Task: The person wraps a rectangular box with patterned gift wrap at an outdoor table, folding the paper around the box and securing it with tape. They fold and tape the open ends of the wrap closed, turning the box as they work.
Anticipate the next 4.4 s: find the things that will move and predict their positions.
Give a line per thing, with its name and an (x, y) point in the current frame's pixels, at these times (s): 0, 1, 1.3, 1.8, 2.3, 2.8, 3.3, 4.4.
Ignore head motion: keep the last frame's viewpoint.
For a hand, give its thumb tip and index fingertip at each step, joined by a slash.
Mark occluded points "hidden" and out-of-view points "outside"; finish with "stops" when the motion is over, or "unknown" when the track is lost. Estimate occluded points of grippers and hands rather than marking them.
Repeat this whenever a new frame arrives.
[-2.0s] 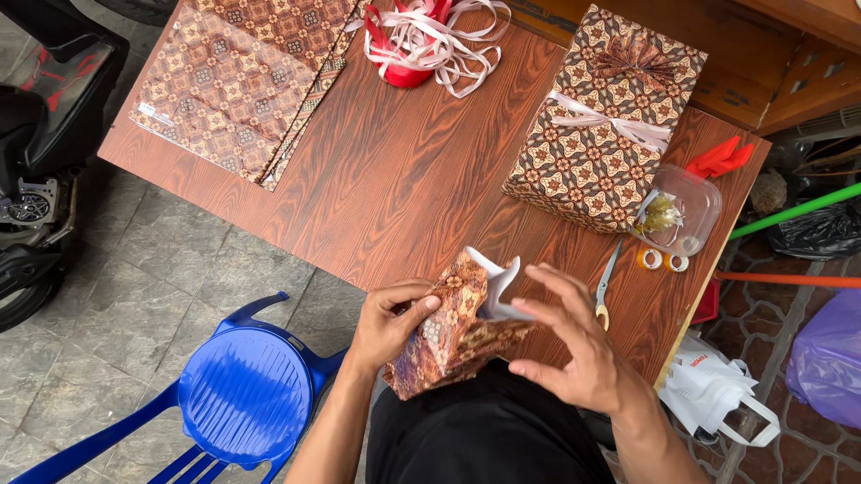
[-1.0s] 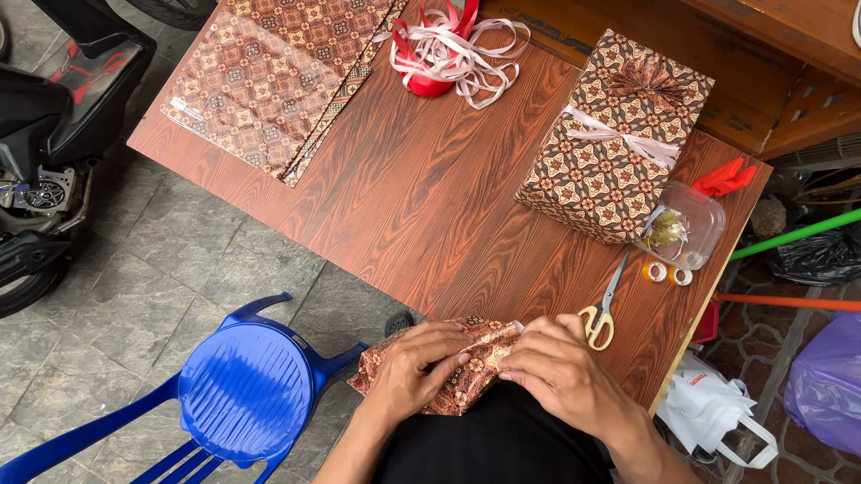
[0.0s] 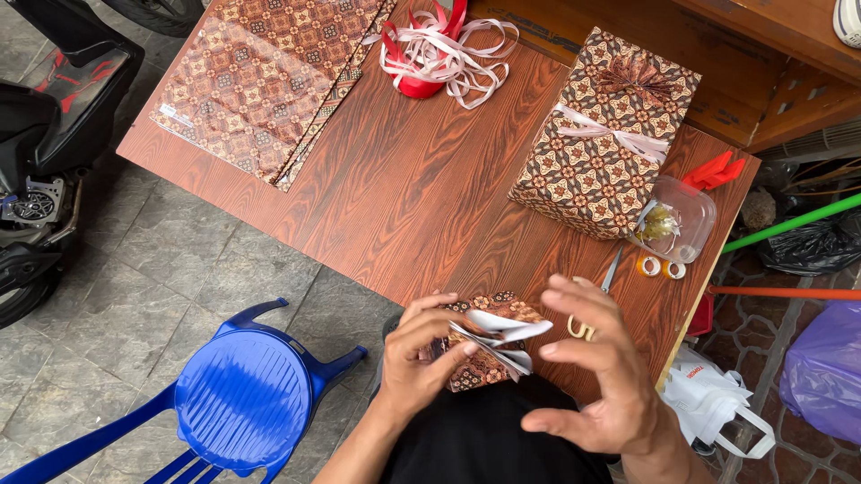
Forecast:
small box wrapped in brown patterned paper: (482, 343) (463, 328) (473, 330) (472, 324) (474, 322) (476, 324) (486, 324) (487, 325)
left hand: (474, 346)/(463, 336) (463, 362)/(416, 327) (465, 362)/(452, 348) (455, 355)/(444, 351) (478, 367)/(451, 337) (483, 372)/(456, 346) (481, 372)/(456, 339) (476, 366)/(455, 334)
right hand: (521, 417)/(541, 346) (489, 334)/(483, 324) (507, 346)/(509, 326) (507, 369)/(504, 352) (509, 360)/(507, 341) (496, 361)/(509, 337) (516, 377)/(522, 362) (522, 380)/(535, 369)

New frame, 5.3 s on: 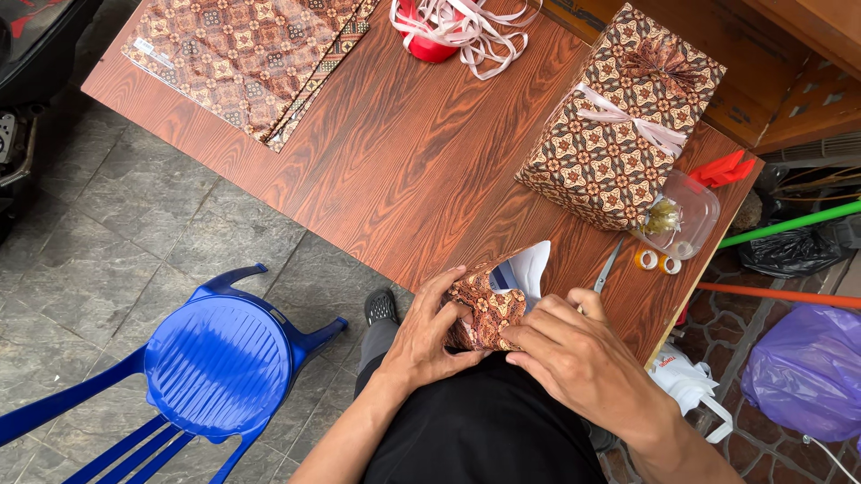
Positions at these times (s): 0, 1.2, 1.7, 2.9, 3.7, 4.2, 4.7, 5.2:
small box wrapped in brown patterned paper: (490, 305) (487, 308) (481, 317) (489, 326) (487, 327) (478, 326) stops
left hand: (481, 353)/(465, 317) (493, 332)/(481, 293) (473, 317)/(467, 284) (480, 368)/(480, 300) (484, 377)/(459, 345) (466, 345)/(454, 334) (467, 340)/(450, 329) (456, 346)/(465, 322)
right hand: (513, 361)/(507, 336) (501, 336)/(509, 308) (503, 309)/(507, 282) (503, 395)/(514, 332) (510, 364)/(511, 336) (515, 345)/(512, 335) (507, 338)/(504, 317) (497, 332)/(493, 310)

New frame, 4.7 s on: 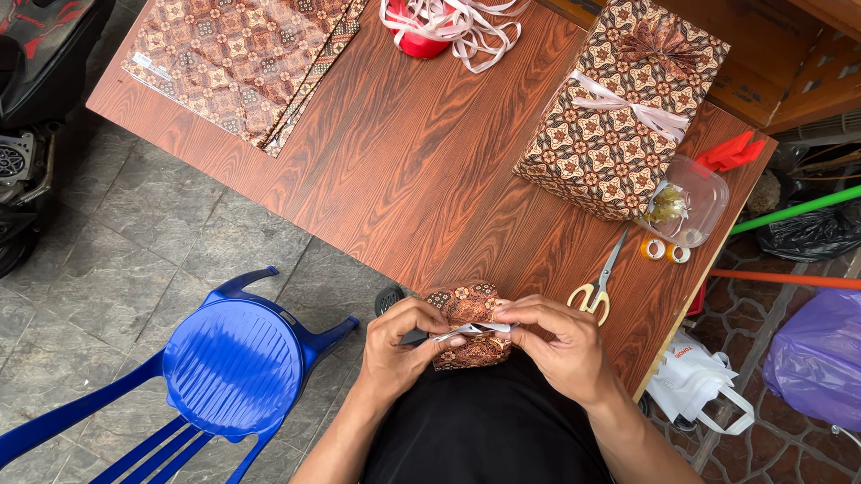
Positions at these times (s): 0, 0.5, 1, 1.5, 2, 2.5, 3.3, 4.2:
small box wrapped in brown patterned paper: (468, 327) (469, 325) (470, 323) (477, 263) (473, 309) (476, 324) (472, 321) (463, 310)
left hand: (463, 338)/(445, 328) (453, 344)/(461, 320) (472, 325)/(466, 312) (500, 331)/(478, 272) (465, 318)/(471, 298) (466, 316)/(455, 313) (460, 387)/(458, 380) (458, 383)/(456, 366)
right hand: (503, 335)/(499, 314) (493, 329)/(488, 307) (481, 329)/(483, 310) (518, 272)/(540, 238) (512, 332)/(529, 250) (502, 323)/(501, 303) (521, 388)/(516, 378) (494, 382)/(497, 380)

